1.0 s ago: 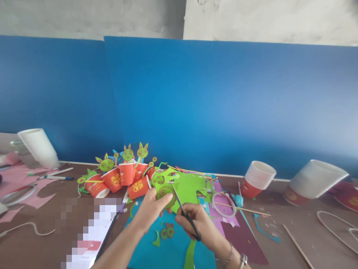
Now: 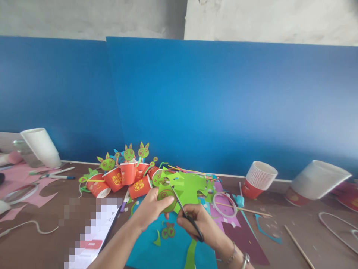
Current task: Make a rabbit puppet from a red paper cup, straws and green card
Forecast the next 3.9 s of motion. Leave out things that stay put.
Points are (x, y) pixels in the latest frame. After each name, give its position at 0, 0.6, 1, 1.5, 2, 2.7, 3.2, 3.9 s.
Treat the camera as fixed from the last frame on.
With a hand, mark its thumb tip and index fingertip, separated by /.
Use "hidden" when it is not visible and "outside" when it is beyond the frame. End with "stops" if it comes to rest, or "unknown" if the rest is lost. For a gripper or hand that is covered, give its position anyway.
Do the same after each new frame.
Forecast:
left hand: (176, 198)/(174, 201) (177, 203)/(176, 203) (176, 205)/(174, 203) (176, 192)/(173, 194) (177, 195)/(174, 193) (176, 192)/(172, 197) (176, 193)/(171, 201) (176, 194)/(169, 203)
right hand: (173, 219)/(179, 227) (174, 223)/(181, 228) (175, 226)/(182, 230) (173, 215)/(178, 220) (174, 216)/(179, 222) (174, 216)/(179, 222) (173, 215)/(178, 223) (174, 217)/(174, 220)

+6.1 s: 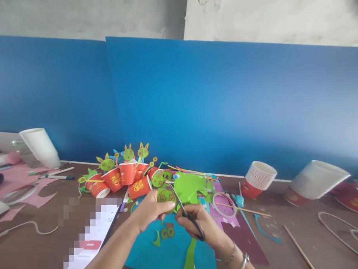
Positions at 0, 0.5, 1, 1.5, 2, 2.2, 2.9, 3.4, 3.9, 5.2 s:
black-handled scissors: (185, 212) (185, 213) (185, 215) (192, 207) (201, 200) (191, 203) (186, 208) stops
green card rabbit face: (167, 199) (165, 199) (164, 200) (166, 203) (181, 199) (173, 193) (173, 195) stops
left hand: (176, 204)/(171, 205) (174, 206)/(171, 203) (173, 209)/(168, 208) (172, 214)/(169, 210) (185, 201)/(184, 198) (178, 195)/(180, 189) (178, 195)/(177, 196) (177, 194)/(180, 188) (176, 191)/(177, 186) (178, 194)/(179, 193)
right hand: (174, 218)/(177, 225) (174, 223)/(178, 229) (175, 225)/(180, 231) (182, 209)/(183, 211) (185, 200)/(190, 195) (178, 206)/(179, 203) (175, 212)/(176, 215) (176, 209)/(178, 218) (174, 210)/(176, 218) (174, 211)/(177, 218)

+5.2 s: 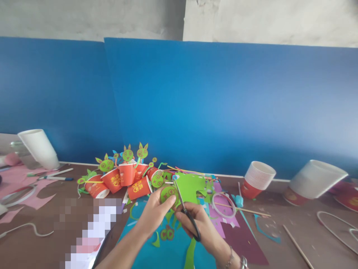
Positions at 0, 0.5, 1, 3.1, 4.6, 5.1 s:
black-handled scissors: (185, 209) (185, 211) (185, 211) (194, 200) (182, 210) (183, 210)
green card rabbit face: (169, 197) (169, 198) (168, 199) (177, 199) (168, 194) (168, 194)
right hand: (173, 212)/(176, 218) (173, 213)/(177, 220) (173, 215)/(179, 223) (180, 204)/(184, 198) (171, 213)/(172, 217) (171, 213)/(174, 219)

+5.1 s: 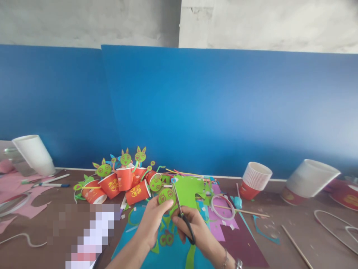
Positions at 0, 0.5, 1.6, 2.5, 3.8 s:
black-handled scissors: (181, 213) (182, 213) (191, 220) (198, 216) (192, 215)
green card rabbit face: (166, 198) (166, 198) (166, 248) (168, 252) (168, 252)
left hand: (175, 200)/(176, 199) (175, 200)/(176, 197) (164, 248)/(167, 232) (148, 228)/(158, 222) (156, 227)/(161, 224)
right hand: (170, 217)/(173, 223) (170, 215)/(175, 226) (190, 226)/(191, 211) (193, 214)/(202, 219) (199, 223)/(194, 223)

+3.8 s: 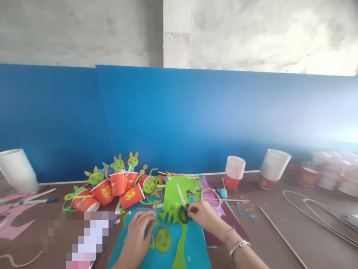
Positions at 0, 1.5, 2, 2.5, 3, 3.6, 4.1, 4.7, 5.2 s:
black-handled scissors: (183, 206) (183, 209) (182, 211) (190, 200) (194, 210) (183, 225) (181, 228) (180, 229) (184, 228)
red paper cup: hidden (213, 149) (168, 205) (161, 204) (175, 215) (161, 206) (162, 202) stops
left hand: (151, 225)/(156, 222) (157, 222)/(154, 205) (174, 219)/(171, 205) (166, 210)/(167, 204) (177, 227)/(173, 203) (165, 209)/(160, 203) (163, 207)/(161, 208) (162, 207)/(162, 206) (160, 207)/(162, 210)
right hand: (191, 215)/(187, 216) (221, 153)/(217, 153) (188, 206)/(181, 198) (188, 209)/(188, 192) (188, 214)/(190, 194) (186, 238)/(174, 209) (186, 247)/(170, 216) (186, 248)/(170, 217) (180, 239)/(168, 214)

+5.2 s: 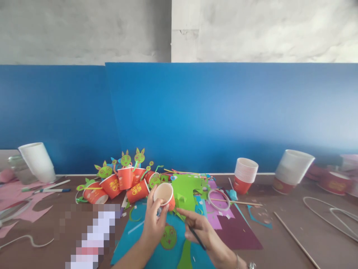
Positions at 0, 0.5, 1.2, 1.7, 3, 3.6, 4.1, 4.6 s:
black-handled scissors: (189, 227) (192, 222) (191, 221) (189, 227) (196, 222) (192, 214) stops
red paper cup: (165, 198) (166, 199) (166, 199) (168, 200) (158, 200) (166, 204) (168, 208) (169, 209)
thin wooden stick: (246, 203) (246, 203) (246, 203) (246, 203) (246, 203) (246, 203) (252, 208) (227, 181)
left hand: (166, 203)/(167, 207) (166, 205)/(168, 208) (166, 205)/(168, 209) (169, 207)/(172, 211) (165, 202)/(157, 192) (171, 207)/(164, 196) (172, 208)/(168, 196) (172, 207)/(167, 196)
right hand: (185, 237)/(174, 211) (187, 230)/(176, 211) (190, 229)/(176, 213) (186, 234)/(173, 211) (206, 234)/(183, 209) (234, 201)/(227, 202) (233, 201)/(225, 201) (231, 186)/(228, 189)

